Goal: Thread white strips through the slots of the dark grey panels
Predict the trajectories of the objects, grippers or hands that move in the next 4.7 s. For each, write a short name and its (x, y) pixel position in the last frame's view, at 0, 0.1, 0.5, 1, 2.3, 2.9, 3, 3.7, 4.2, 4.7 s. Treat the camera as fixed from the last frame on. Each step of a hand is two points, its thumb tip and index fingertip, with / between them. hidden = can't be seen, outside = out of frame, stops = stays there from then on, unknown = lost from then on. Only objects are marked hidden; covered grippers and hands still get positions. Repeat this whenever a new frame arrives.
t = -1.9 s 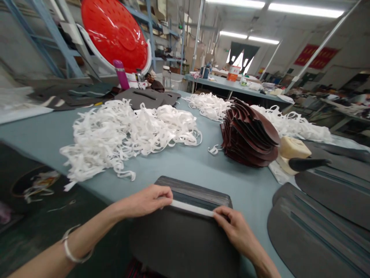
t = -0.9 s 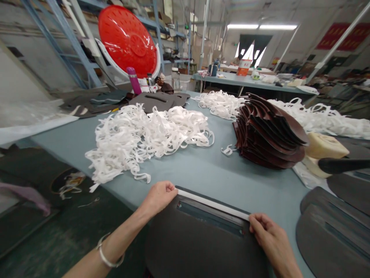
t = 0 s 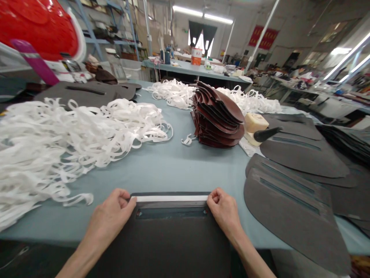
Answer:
dark grey slotted panel: (171, 241) (171, 241) (171, 241) (165, 239) (166, 243) (161, 239) (161, 240) (161, 235) (150, 228) (162, 226)
white strip: (172, 198) (171, 198) (174, 199) (172, 196) (174, 200) (169, 197) (171, 198) (169, 197) (172, 184) (172, 184)
left hand: (135, 197)/(128, 200) (134, 198)/(130, 199) (144, 216)/(148, 197) (146, 210)/(150, 192) (141, 204)/(144, 187) (143, 208)/(154, 192) (141, 208)/(154, 194) (144, 207)/(152, 191) (65, 208)/(72, 187) (59, 208)/(69, 191)
right hand: (212, 197)/(211, 202) (212, 197)/(211, 201) (214, 198)/(213, 199) (179, 208)/(174, 203) (215, 209)/(206, 208) (172, 206)/(165, 200) (189, 208)/(178, 201) (204, 206)/(197, 203) (130, 195)/(128, 197) (84, 197)/(85, 201)

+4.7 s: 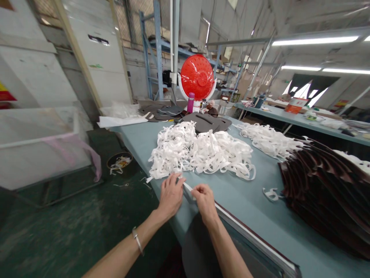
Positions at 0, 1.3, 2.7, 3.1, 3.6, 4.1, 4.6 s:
white strip: (187, 186) (265, 225) (248, 254) (249, 254) (250, 254) (252, 257) (251, 258)
left hand: (181, 187)/(187, 180) (210, 185)/(207, 187) (217, 221)/(215, 225) (216, 220)/(215, 225) (217, 222)/(219, 225) (222, 253)/(231, 232) (229, 262)/(233, 239)
right hand: (194, 190)/(194, 194) (308, 259)/(308, 270) outside outside outside outside outside

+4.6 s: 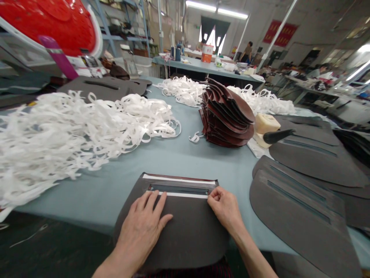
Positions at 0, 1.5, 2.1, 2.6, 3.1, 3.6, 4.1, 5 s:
dark grey slotted panel: (176, 219) (166, 204) (166, 206) (166, 209) (166, 209) (169, 210) (171, 213) (174, 213)
white strip: (182, 195) (165, 185) (176, 190) (168, 189) (169, 189) (172, 192) (164, 190) (167, 196)
left hand: (166, 212)/(166, 194) (142, 185)/(139, 179) (146, 187)/(153, 178) (144, 188)/(154, 180) (168, 200)/(172, 188) (150, 193)/(151, 176) (146, 196)/(145, 186) (138, 196)/(141, 189)
right hand: (213, 198)/(211, 201) (179, 189)/(180, 190) (156, 184)/(152, 183) (179, 195)/(171, 192) (176, 195)/(168, 193) (201, 211)/(191, 206) (163, 189)/(160, 191) (151, 181)/(149, 184)

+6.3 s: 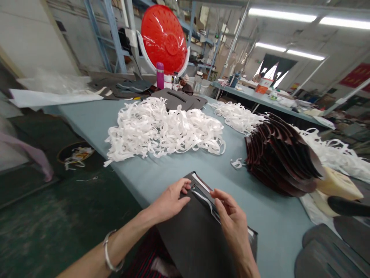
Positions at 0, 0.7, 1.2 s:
left hand: (188, 197)/(192, 184) (202, 201)/(203, 191) (192, 189)/(195, 190)
right hand: (216, 199)/(213, 193) (214, 215)/(208, 214) (214, 214)/(207, 209)

